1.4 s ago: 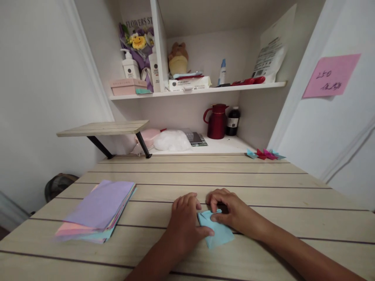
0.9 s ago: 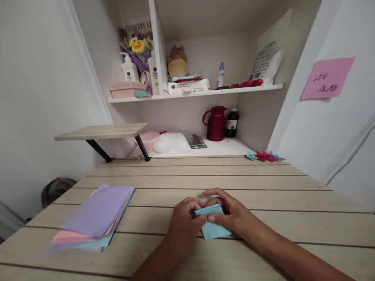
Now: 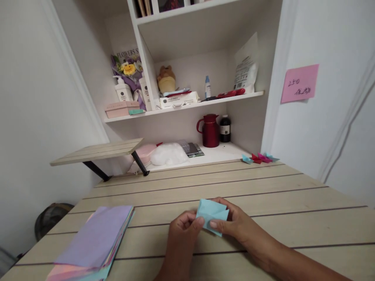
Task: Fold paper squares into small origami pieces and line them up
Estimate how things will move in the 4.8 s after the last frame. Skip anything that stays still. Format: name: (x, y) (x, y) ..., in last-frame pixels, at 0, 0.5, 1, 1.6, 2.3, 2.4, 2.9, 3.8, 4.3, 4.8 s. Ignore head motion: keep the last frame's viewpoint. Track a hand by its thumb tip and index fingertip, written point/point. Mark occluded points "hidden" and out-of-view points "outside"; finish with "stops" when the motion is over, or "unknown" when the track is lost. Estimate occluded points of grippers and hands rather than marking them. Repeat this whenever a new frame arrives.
light blue origami paper: (212, 215) (214, 224) (213, 229) (216, 215) (213, 228) (214, 228) (209, 225) (212, 224) (207, 223) (208, 226)
left hand: (204, 218)/(200, 226) (210, 223)/(204, 219) (203, 217)/(204, 229) (181, 207)/(183, 199) (204, 237)/(214, 232) (204, 236)/(214, 232) (199, 233)/(206, 224) (198, 233)/(213, 228) (191, 240)/(207, 236) (205, 235)/(208, 218)
right hand: (211, 223)/(208, 210) (212, 227)/(221, 228) (212, 230)/(222, 232) (223, 214)/(221, 221) (226, 235)/(221, 234) (226, 235)/(222, 232) (216, 221)/(223, 225) (226, 211)/(221, 214) (217, 227)/(211, 227) (217, 234)/(209, 226)

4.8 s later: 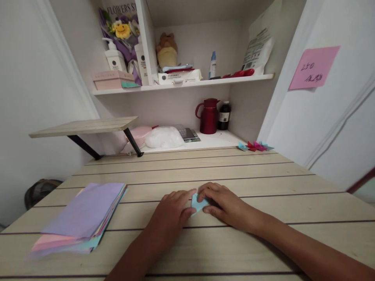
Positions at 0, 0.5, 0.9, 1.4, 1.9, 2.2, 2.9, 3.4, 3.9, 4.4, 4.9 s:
light blue origami paper: (199, 203) (198, 202) (196, 202) (195, 200) (195, 198) (196, 197) (213, 180) (209, 183) (208, 187) (208, 187) (214, 197)
left hand: (195, 211)/(200, 196) (192, 211)/(198, 201) (177, 207)/(188, 216) (169, 209)/(188, 213) (183, 206)/(191, 184) (187, 202)/(195, 196) (211, 185)/(209, 181) (204, 184)/(202, 190) (203, 183)/(209, 188) (202, 183)/(206, 189) (208, 192)/(208, 197)
right hand: (207, 210)/(200, 204) (205, 214)/(197, 202) (207, 204)/(195, 199) (204, 211)/(193, 195) (201, 201)/(195, 195) (200, 203)/(194, 196) (213, 179)/(211, 187) (216, 176)/(208, 186) (216, 187)/(206, 178) (212, 189)/(206, 184) (213, 197)/(214, 195)

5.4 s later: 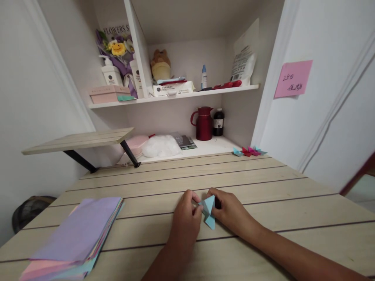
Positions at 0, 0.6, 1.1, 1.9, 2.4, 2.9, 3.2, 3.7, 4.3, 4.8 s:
light blue origami paper: (209, 211) (206, 210) (207, 214) (212, 218) stops
left hand: (197, 209)/(199, 204) (192, 199)/(195, 191) (195, 212)/(202, 208) (206, 225)/(210, 222) (209, 227)/(210, 218) (211, 225)/(209, 216) (211, 235)/(210, 217) (206, 220)/(210, 219) (208, 223)/(209, 222) (203, 212)/(205, 218)
right hand: (210, 207)/(211, 206) (211, 204)/(211, 204) (213, 208)/(211, 208) (215, 203)/(215, 208) (216, 210)/(213, 205) (215, 216)/(208, 213) (223, 236)/(212, 221) (220, 220)/(212, 216) (220, 222)/(215, 218) (215, 209)/(215, 214)

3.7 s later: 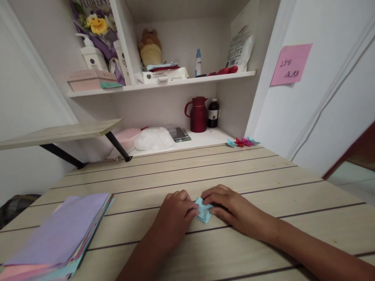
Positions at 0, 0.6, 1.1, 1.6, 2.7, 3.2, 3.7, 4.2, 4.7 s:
light blue origami paper: (203, 210) (204, 209) (203, 209) (204, 211) (200, 211) (201, 210) (204, 211) (208, 218) (203, 202)
left hand: (198, 212)/(202, 211) (199, 215)/(201, 214) (195, 204)/(196, 210) (195, 205)/(194, 207) (193, 206)/(198, 202) (195, 208)/(198, 210) (196, 211)/(193, 193) (200, 215)/(199, 209) (194, 200)/(195, 202)
right hand: (211, 211)/(203, 208) (212, 213)/(207, 210) (207, 201)/(206, 206) (204, 200)/(208, 203) (206, 205)/(196, 202) (201, 207)/(198, 195) (207, 211)/(201, 199) (210, 217)/(208, 209) (202, 203)/(199, 187)

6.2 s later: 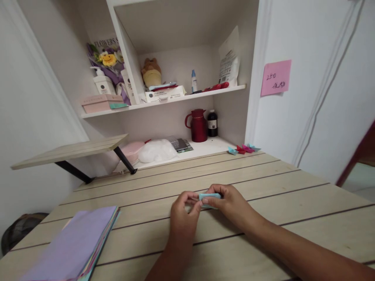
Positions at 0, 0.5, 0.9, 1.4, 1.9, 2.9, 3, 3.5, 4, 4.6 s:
light blue origami paper: (209, 200) (212, 198) (204, 187) (195, 183) (198, 196) (205, 210) (205, 210) (206, 209) stops
left hand: (200, 203)/(199, 196) (199, 204)/(210, 205) (201, 198)/(203, 197) (194, 193)/(196, 194) (196, 200)/(191, 191) (195, 219)/(201, 209) (196, 218)/(202, 206) (198, 213)/(205, 215) (199, 216)/(205, 214) (200, 207)/(200, 213)
right hand: (203, 200)/(208, 203) (205, 202)/(210, 203) (205, 196)/(208, 177) (201, 196)/(202, 183) (212, 192)/(208, 199) (216, 209)/(212, 211) (215, 210)/(212, 211) (215, 212)/(215, 212) (214, 213)/(216, 212) (208, 201)/(210, 206)

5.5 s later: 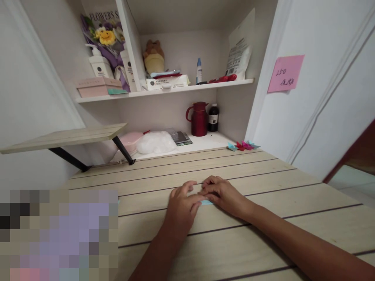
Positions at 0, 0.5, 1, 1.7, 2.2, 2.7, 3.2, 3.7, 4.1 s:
light blue origami paper: (206, 201) (207, 200) (199, 198) (201, 196) (201, 198) (201, 195) (202, 194) (201, 195) (198, 185)
left hand: (197, 203)/(205, 199) (200, 205)/(208, 205) (191, 206)/(199, 202) (192, 207)/(202, 200) (195, 203)/(195, 196) (196, 196)/(200, 197) (199, 195)/(205, 193) (193, 188)/(191, 184) (200, 193)/(201, 189)
right hand: (205, 196)/(199, 197) (211, 197)/(205, 191) (211, 198)/(199, 186) (207, 198)/(200, 192) (205, 203)/(203, 196) (201, 198)/(203, 196) (199, 198)/(205, 200) (200, 192)/(207, 195) (202, 188)/(204, 193)

